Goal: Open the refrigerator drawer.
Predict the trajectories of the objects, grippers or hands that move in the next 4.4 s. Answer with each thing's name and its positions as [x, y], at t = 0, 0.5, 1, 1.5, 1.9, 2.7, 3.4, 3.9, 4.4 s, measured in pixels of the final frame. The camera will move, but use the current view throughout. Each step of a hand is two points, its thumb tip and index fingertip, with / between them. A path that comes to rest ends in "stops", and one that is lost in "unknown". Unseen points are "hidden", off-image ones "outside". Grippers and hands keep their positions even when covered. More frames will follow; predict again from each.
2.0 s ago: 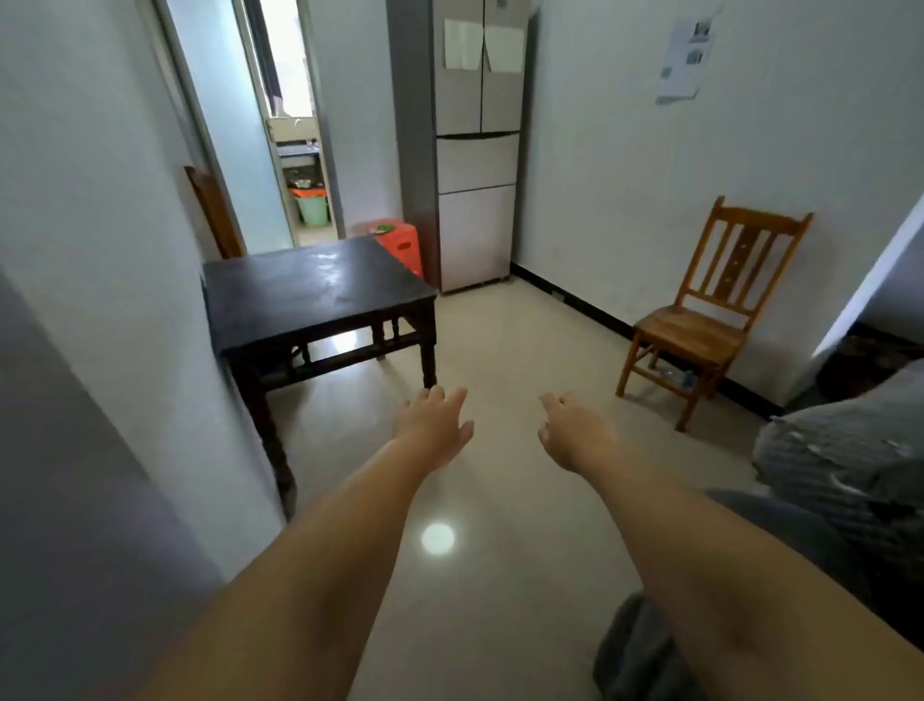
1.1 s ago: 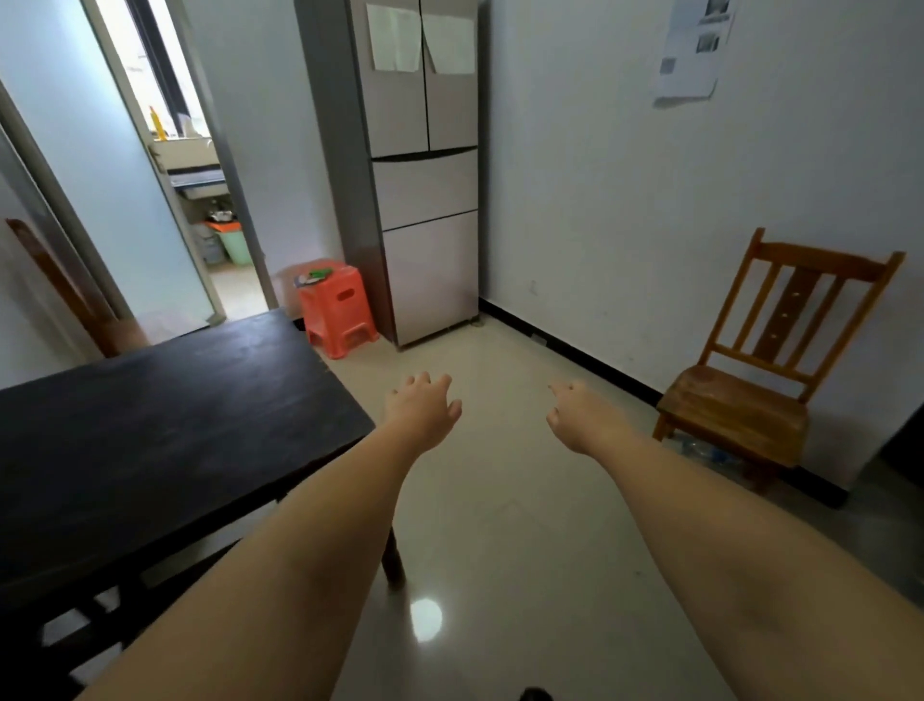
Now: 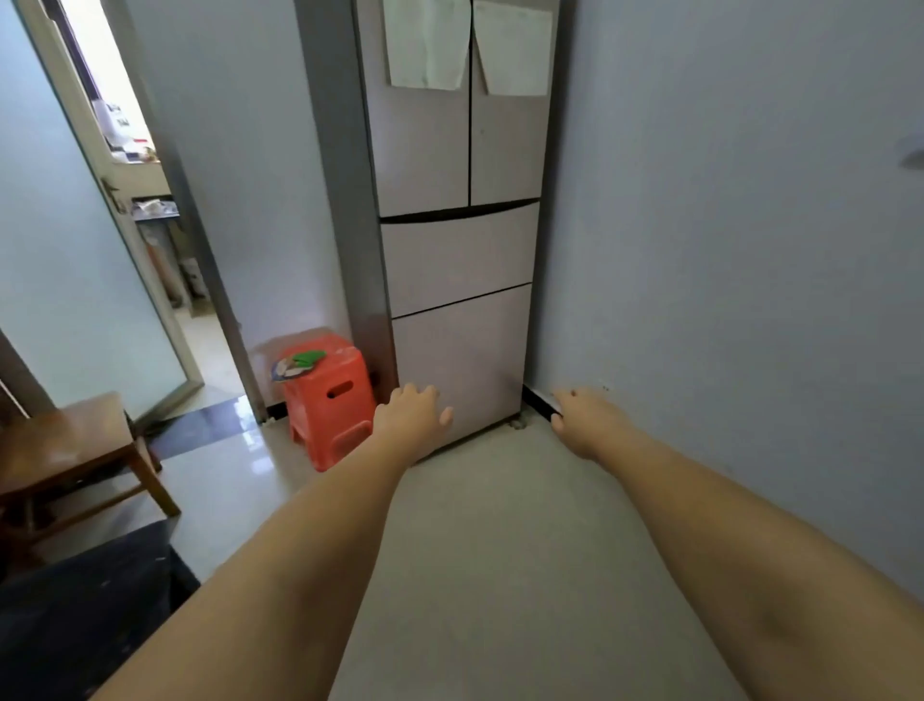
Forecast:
middle refrigerator door: [462, 257] [462, 257] [462, 257] [463, 257] [472, 274] [548, 294] [590, 297] [595, 300] [584, 279]
left hand: [448, 407]/[432, 395] [426, 305]/[414, 305] [405, 259]/[390, 261] [397, 240]/[384, 245] [412, 247]/[397, 251] [539, 243]/[547, 220] [612, 239]/[625, 217] [614, 234]/[625, 216] [500, 256]/[500, 259]
right hand: [552, 412]/[556, 394] [494, 295]/[496, 286] [448, 251]/[450, 246] [419, 236]/[420, 223] [439, 241]/[430, 227] [560, 238]/[570, 236] [652, 238]/[670, 225] [652, 237]/[672, 224] [536, 244]/[531, 240]

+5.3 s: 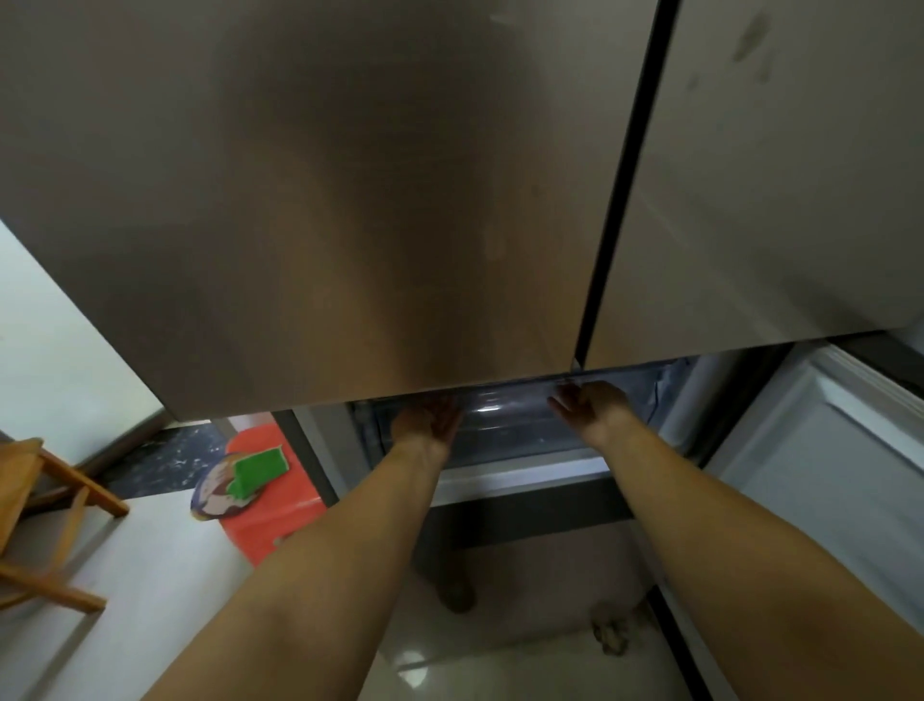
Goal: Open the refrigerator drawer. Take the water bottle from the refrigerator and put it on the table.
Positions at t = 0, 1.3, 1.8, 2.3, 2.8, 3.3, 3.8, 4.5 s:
clear plastic refrigerator drawer: [513, 419] [577, 564] [543, 566] stops
blue-label water bottle: hidden [539, 588] [539, 588] [539, 588] [525, 546] [616, 504] outside hidden
red-label water bottle: hidden [658, 556] [658, 556] [658, 556] [633, 538] [764, 520] outside hidden
left hand: [427, 400]/[441, 388] [469, 671]/[470, 634] outside [556, 544]/[533, 508] [561, 563]/[556, 525] [668, 488]/[659, 492] outside unknown
right hand: [580, 391]/[570, 384] [710, 680]/[678, 645] [730, 663]/[693, 652] [683, 503]/[682, 508] [616, 498]/[678, 502] [763, 466]/[742, 472] outside unknown

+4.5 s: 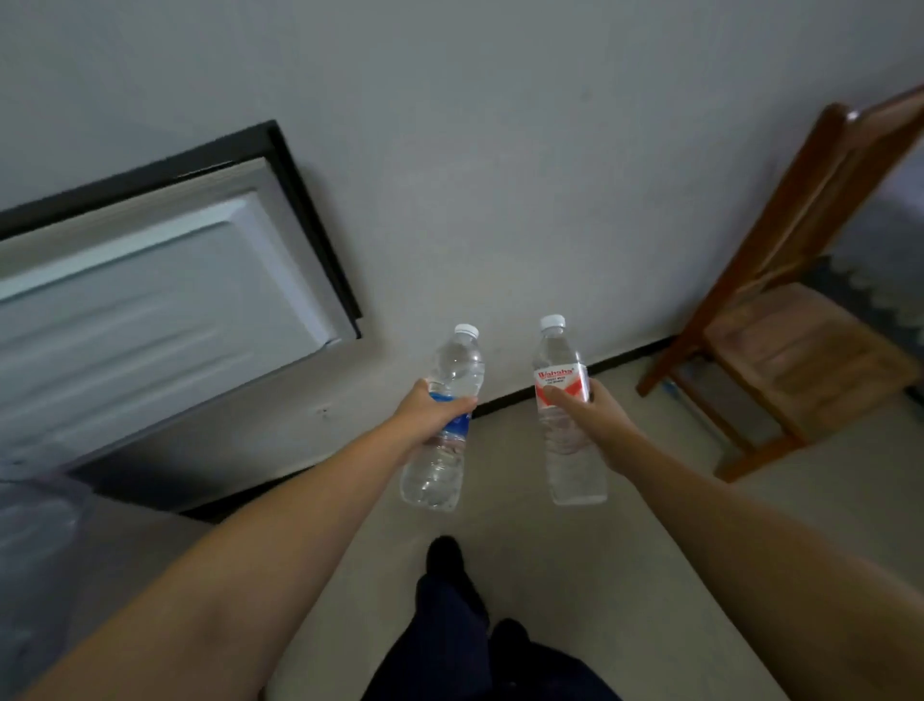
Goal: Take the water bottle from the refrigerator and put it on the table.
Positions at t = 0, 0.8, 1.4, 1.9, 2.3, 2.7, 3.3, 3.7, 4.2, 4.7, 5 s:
blue-label water bottle: [446, 419] [730, 330] outside outside outside outside hidden hidden hidden hidden hidden
red-label water bottle: [569, 413] [837, 436] outside outside outside hidden hidden hidden hidden hidden hidden
left hand: [480, 399]/[454, 390] [777, 337]/[759, 322] outside outside outside unknown
right hand: [541, 390]/[550, 390] [843, 392]/[851, 417] outside outside outside unknown

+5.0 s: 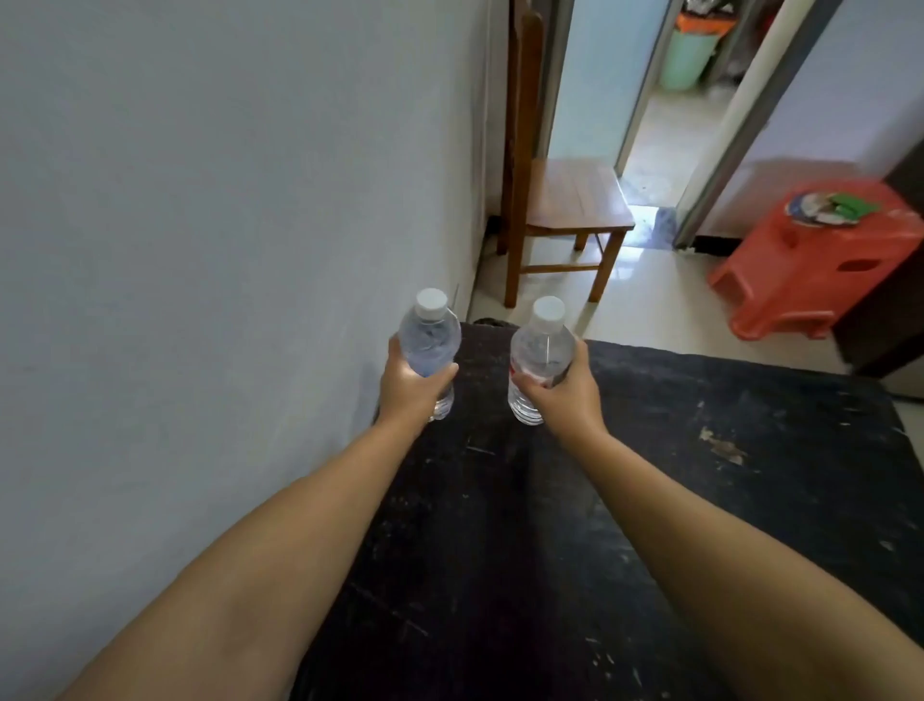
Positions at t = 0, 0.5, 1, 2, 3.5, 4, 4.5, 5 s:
red-label water bottle: [539, 361] [542, 375] [543, 381] hidden hidden hidden hidden hidden
left hand: [456, 364]/[419, 333] [447, 374]/[402, 347] [432, 462]/[391, 427] outside unknown
right hand: [511, 373]/[554, 331] [514, 384]/[565, 342] [550, 492]/[575, 469] outside unknown

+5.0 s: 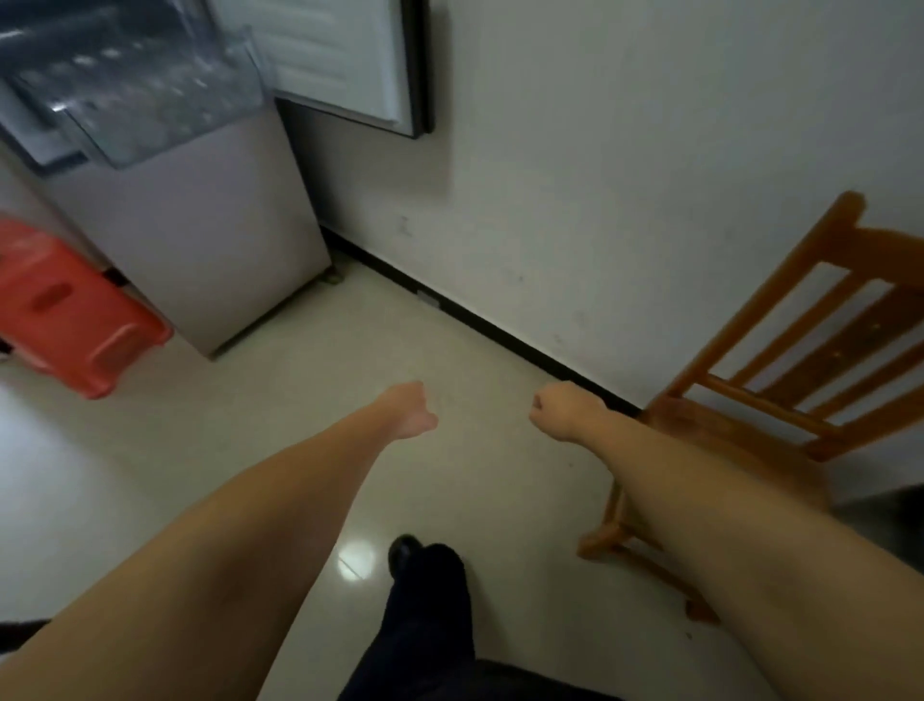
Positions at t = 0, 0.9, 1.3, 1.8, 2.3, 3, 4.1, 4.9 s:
red-label water bottle: hidden hidden hidden [151, 59] [151, 59] [160, 65] [180, 85] [142, 13]
red-label water bottle: hidden hidden hidden [176, 45] [176, 45] [173, 36] [206, 57] [183, 1]
left hand: [433, 412]/[426, 394] [266, 176]/[255, 178] [213, 124]/[202, 127] [148, 25]/[149, 32] [148, 21]/[152, 35] [166, 44]/[150, 50] [192, 71]/[148, 61] outside
right hand: [536, 409]/[542, 420] [343, 152]/[352, 155] [264, 100]/[273, 108] [178, 5]/[185, 13] [175, 26]/[182, 34] [170, 48]/[180, 53] [183, 64]/[211, 40] outside

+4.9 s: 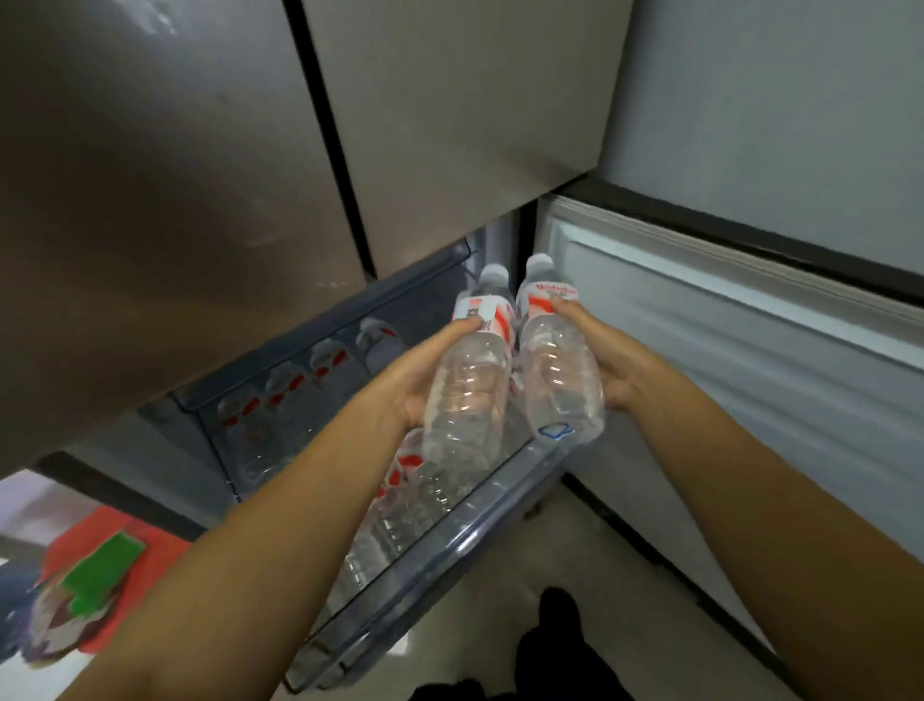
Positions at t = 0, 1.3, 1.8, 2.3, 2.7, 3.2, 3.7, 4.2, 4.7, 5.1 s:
red-label water bottle: [474, 373] outside hidden hidden hidden hidden hidden hidden hidden hidden

